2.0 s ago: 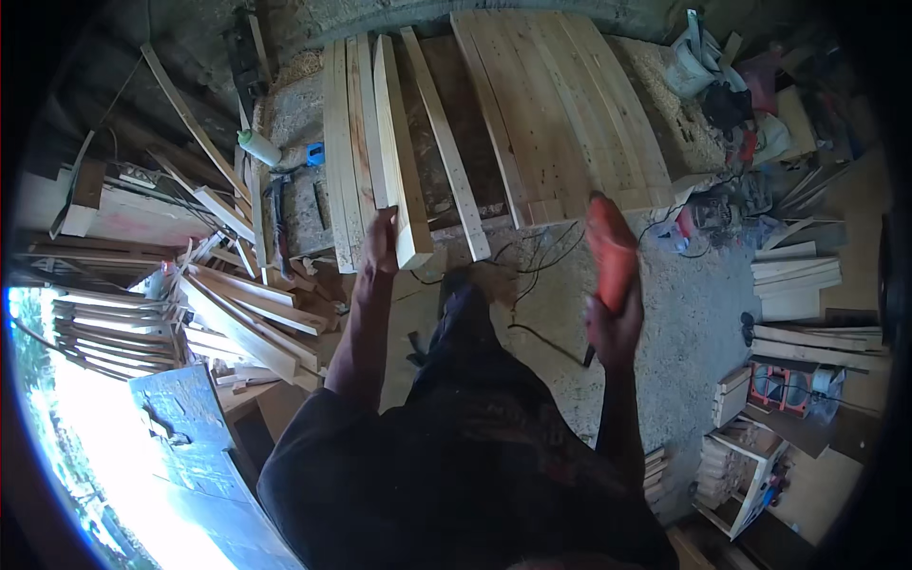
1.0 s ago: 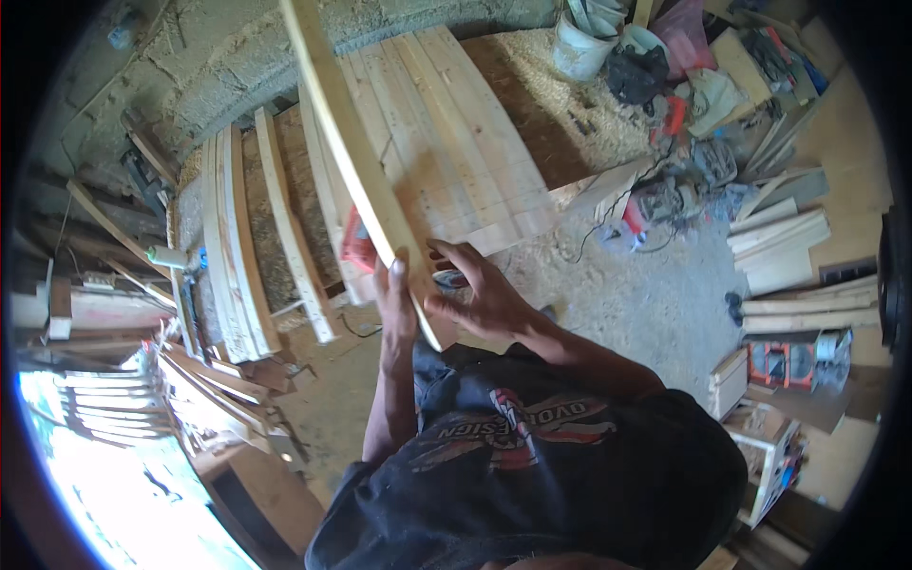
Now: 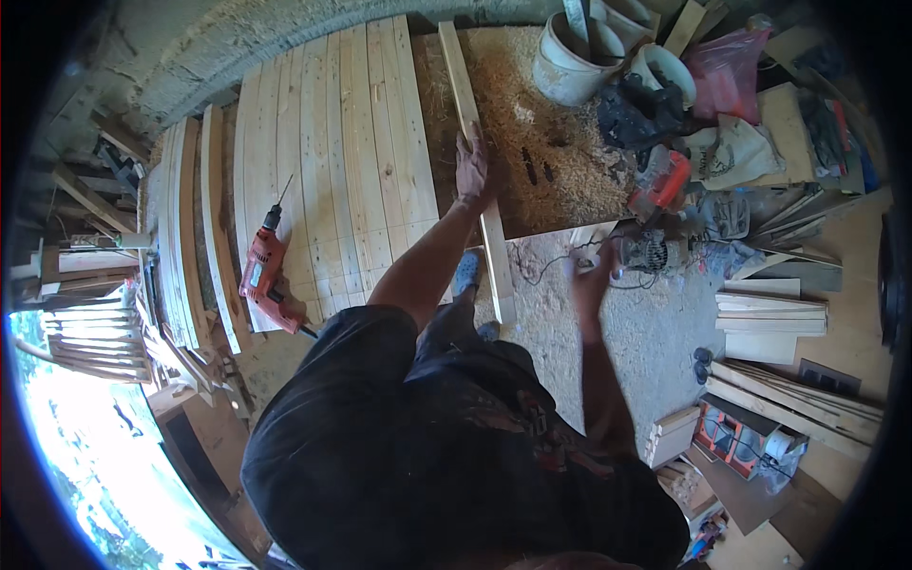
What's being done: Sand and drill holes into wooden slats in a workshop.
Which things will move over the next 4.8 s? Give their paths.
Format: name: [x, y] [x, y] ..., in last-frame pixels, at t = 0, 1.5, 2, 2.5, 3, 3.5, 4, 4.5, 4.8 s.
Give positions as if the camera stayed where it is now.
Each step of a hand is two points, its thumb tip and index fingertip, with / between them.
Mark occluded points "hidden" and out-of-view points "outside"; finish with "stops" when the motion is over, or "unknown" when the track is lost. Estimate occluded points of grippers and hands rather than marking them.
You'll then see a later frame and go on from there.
curved wooden slat: [477, 164] [489, 218] [492, 233] [447, 311] stops
red electric planer: [660, 181] [522, 346] [585, 354] [597, 196] [519, 244] stops
black power cord with plug: [549, 265] [549, 265] [549, 265] [549, 265] [524, 298] [474, 252] [464, 387] [412, 370] [392, 334]
left hand: [503, 160]/[471, 117] [478, 114]/[478, 94] [480, 113]/[473, 88] [461, 175]/[463, 158] [471, 384]/[476, 384] [438, 499]/[429, 499] [450, 354]/[454, 353] [419, 398]/[407, 387] [398, 379]/[386, 363]
right hand: [570, 253]/[603, 233] [516, 391]/[532, 382] [585, 387]/[594, 382] [604, 193]/[607, 200] [529, 301]/[529, 292] [463, 253]/[475, 244] [473, 396]/[467, 400] [401, 365]/[402, 356] [378, 355]/[381, 341]

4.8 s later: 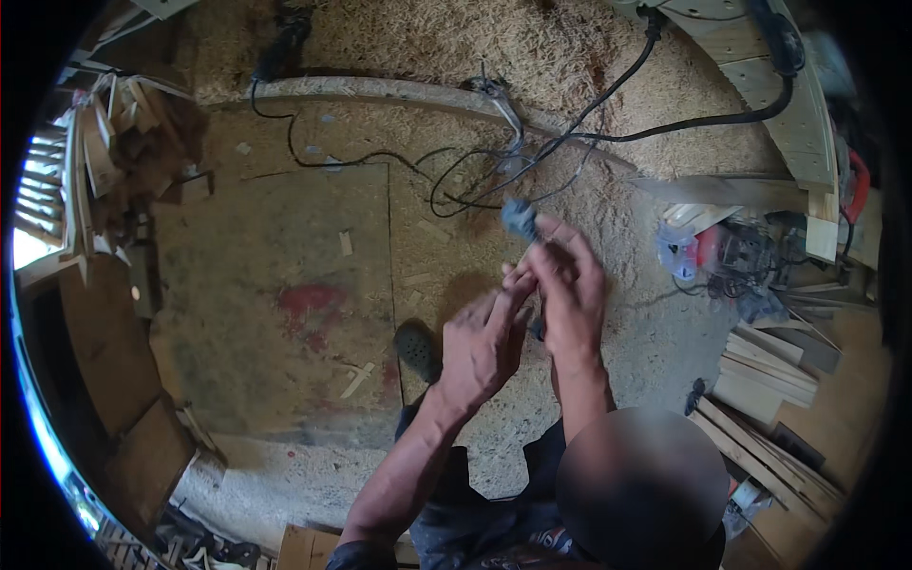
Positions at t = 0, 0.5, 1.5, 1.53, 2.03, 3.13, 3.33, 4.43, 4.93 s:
curved wooden slat: [822, 192] [822, 192] [822, 192] [822, 192] [822, 192] [767, 78] [766, 102] [758, 111] [786, 71]
red electric planer: [852, 182] [852, 182] [852, 182] [852, 182] [852, 182] [855, 211] hidden hidden hidden
black power cord with plug: [519, 219] [637, 28] [639, 6] [637, 7] [698, 190] [698, 190] [698, 190] hidden hidden
left hand: [522, 320]/[523, 274] [422, 418]/[412, 397] [427, 406]/[416, 396] [427, 406]/[416, 396] [425, 405]/[419, 401] [776, 74]/[770, 30] [775, 75]/[770, 34] [772, 59]/[757, 35] [794, 42]/[770, 18]
right hand: [534, 246]/[537, 217] [643, 53]/[650, 52] [623, 22]/[637, 24] [622, 20]/[636, 22] [559, 61]/[568, 60] [838, 207]/[835, 203] [856, 299]/[851, 284] [849, 295]/[841, 290] [851, 175]/[847, 176]

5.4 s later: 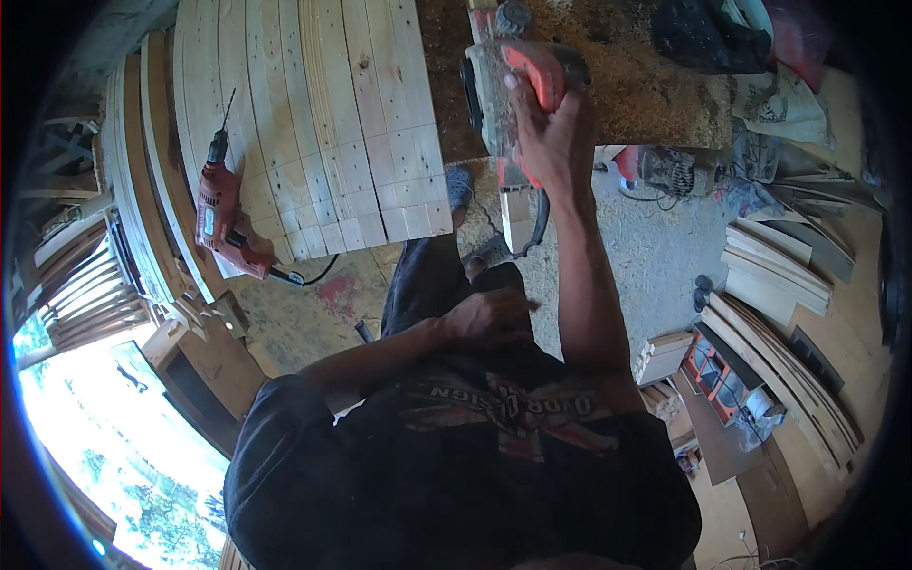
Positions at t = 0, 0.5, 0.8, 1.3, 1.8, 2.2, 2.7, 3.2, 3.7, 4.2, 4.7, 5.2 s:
curved wooden slat: [513, 207] [509, 177] [508, 175] outside [503, 121] [497, 69] [496, 57] [481, 12] [499, 132] [499, 105] [494, 61] [512, 232]
red electric planer: [519, 88] [512, 44] [511, 46] [515, 81] outside outside outside [560, 194] [548, 359] [542, 300] [526, 185] [515, 111]
left hand: [524, 329]/[537, 293] [531, 299]/[523, 239] [559, 287]/[562, 224] [522, 235]/[498, 217] [527, 253]/[507, 228] [528, 266]/[505, 237] [531, 259]/[508, 232] [475, 119]/[485, 104] [482, 20]/outside [485, 23]/outside [486, 15]/outside [475, 58]/[475, 34]
right hand: [508, 82]/[529, 82] [493, 31]/[548, 28] [500, 20]/[533, 12] [500, 63]/[525, 52] outside outside outside [559, 193]/[574, 185] [519, 357]/[539, 339] [520, 295]/[535, 283] [509, 184]/[538, 185] [503, 94]/[531, 97]

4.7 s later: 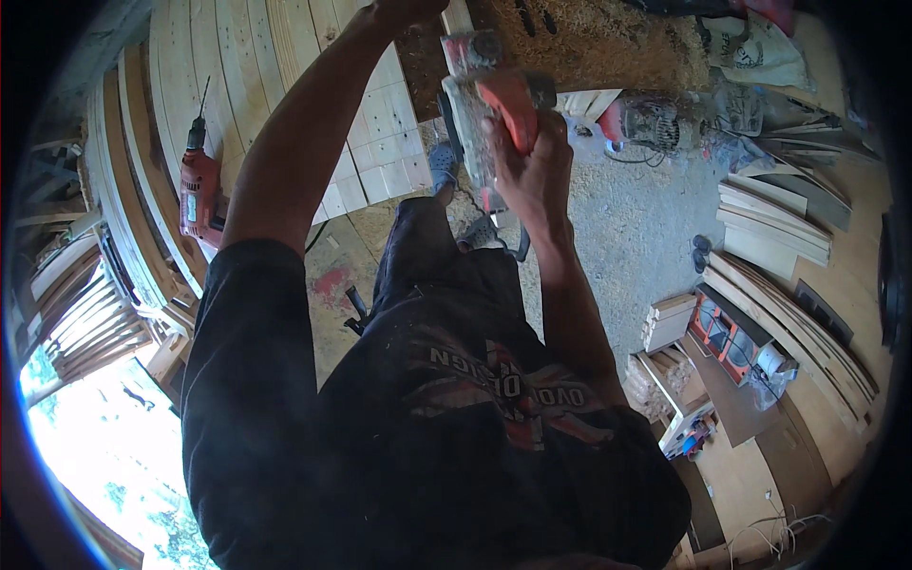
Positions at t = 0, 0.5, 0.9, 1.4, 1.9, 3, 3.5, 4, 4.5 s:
curved wooden slat: [457, 20] [493, 177] [487, 162] [477, 98] [462, 23] outside [453, 23] [321, 60] [239, 76]
red electric planer: [496, 114] [482, 55] [483, 56] outside outside [551, 20] [653, 143] [671, 45] [679, 50]
left hand: outside [438, 19]/outside [539, 241]/[531, 185] [535, 244]/[526, 183] [513, 238]/[529, 194] [471, 94]/[451, 68] [465, 45]/[440, 28] [233, 52]/outside [191, 51]/[215, 31]
right hand: [483, 127]/[513, 127] [466, 42]/[495, 44] [471, 40]/[497, 28] outside outside outside [684, 125]/[682, 126] [692, 32]/[686, 28] [739, 30]/[752, 23]

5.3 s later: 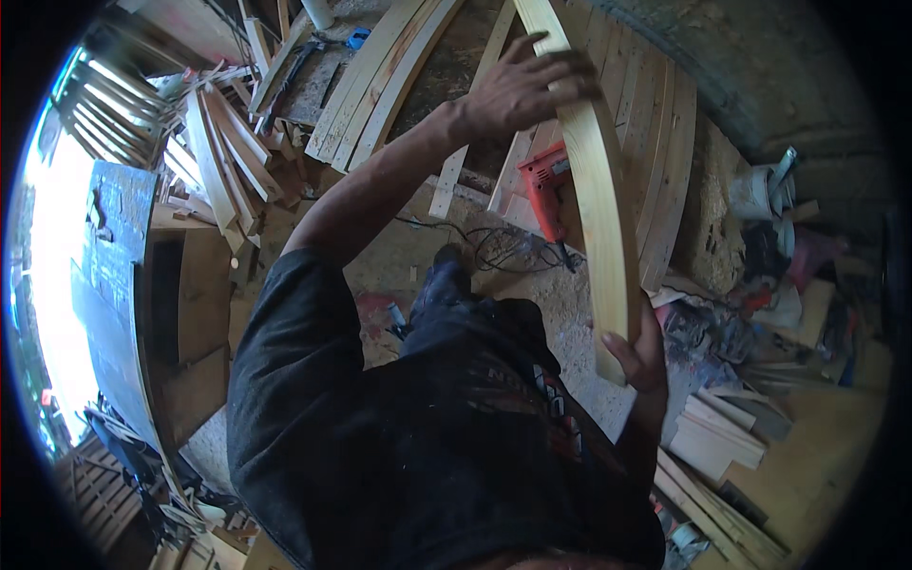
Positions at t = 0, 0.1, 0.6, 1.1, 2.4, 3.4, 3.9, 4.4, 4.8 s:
curved wooden slat: [596, 171] [573, 164] [466, 102] [457, 89] [496, 77] [466, 88] [455, 124] [450, 145] [440, 172]
left hand: [560, 111]/[594, 89] [544, 98]/[552, 58] [484, 151]/[473, 99] [471, 120]/[454, 81] [474, 58]/[515, 28] [485, 101]/[472, 66] [488, 92]/[477, 69] [504, 110]/[486, 65] [487, 100]/[498, 70]
right hand: [610, 339]/[618, 286] [568, 317]/[587, 266] [411, 244]/[451, 207] [444, 207]/[478, 196] [524, 282]/[557, 258] [442, 177]/[492, 172] [433, 187]/[455, 180] [458, 188]/[484, 179] [533, 196]/[590, 180]

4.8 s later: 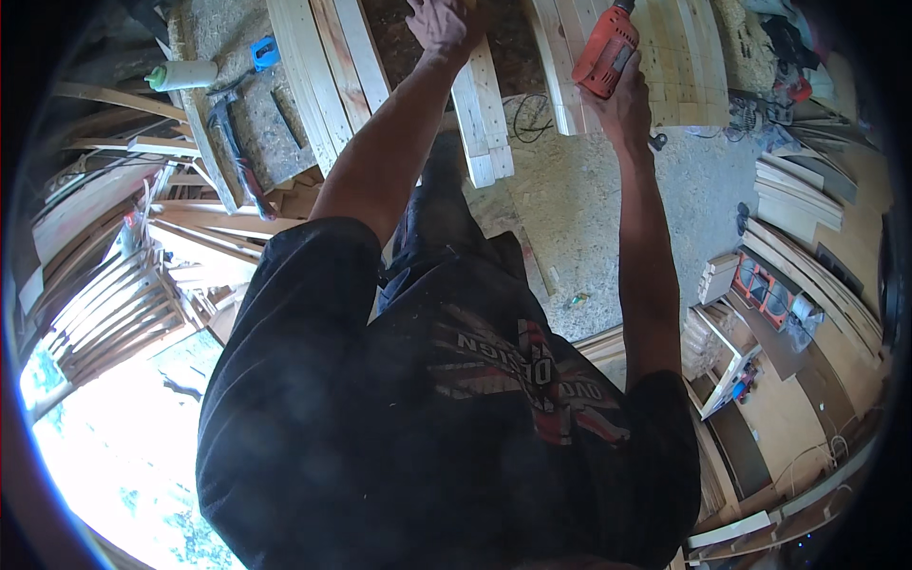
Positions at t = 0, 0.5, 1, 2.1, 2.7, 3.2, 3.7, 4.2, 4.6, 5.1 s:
red electric drill: [606, 54] [655, 118] [552, 220] [550, 211] [551, 198] [537, 191] [531, 183] [553, 202] [570, 249] [564, 240]
curved wooden slat: [467, 107] [473, 115] [487, 110] [486, 114] [484, 116] [485, 113] [484, 105] [482, 105] [483, 111] [484, 116]
left hand: [455, 3]/outside [482, 5]/outside [487, 2]/outside [488, 3]/outside [491, 5]/outside [491, 5]/outside [485, 6]/outside [486, 5]/outside stops
right hand: [583, 86]/[636, 50] [639, 155]/[680, 115] [558, 285]/[603, 226] [556, 277]/[593, 224] [556, 254]/[584, 198] [562, 257]/[577, 198] [548, 244]/[566, 190] [565, 273]/[588, 215] [565, 315]/[608, 257] [562, 306]/[597, 248]

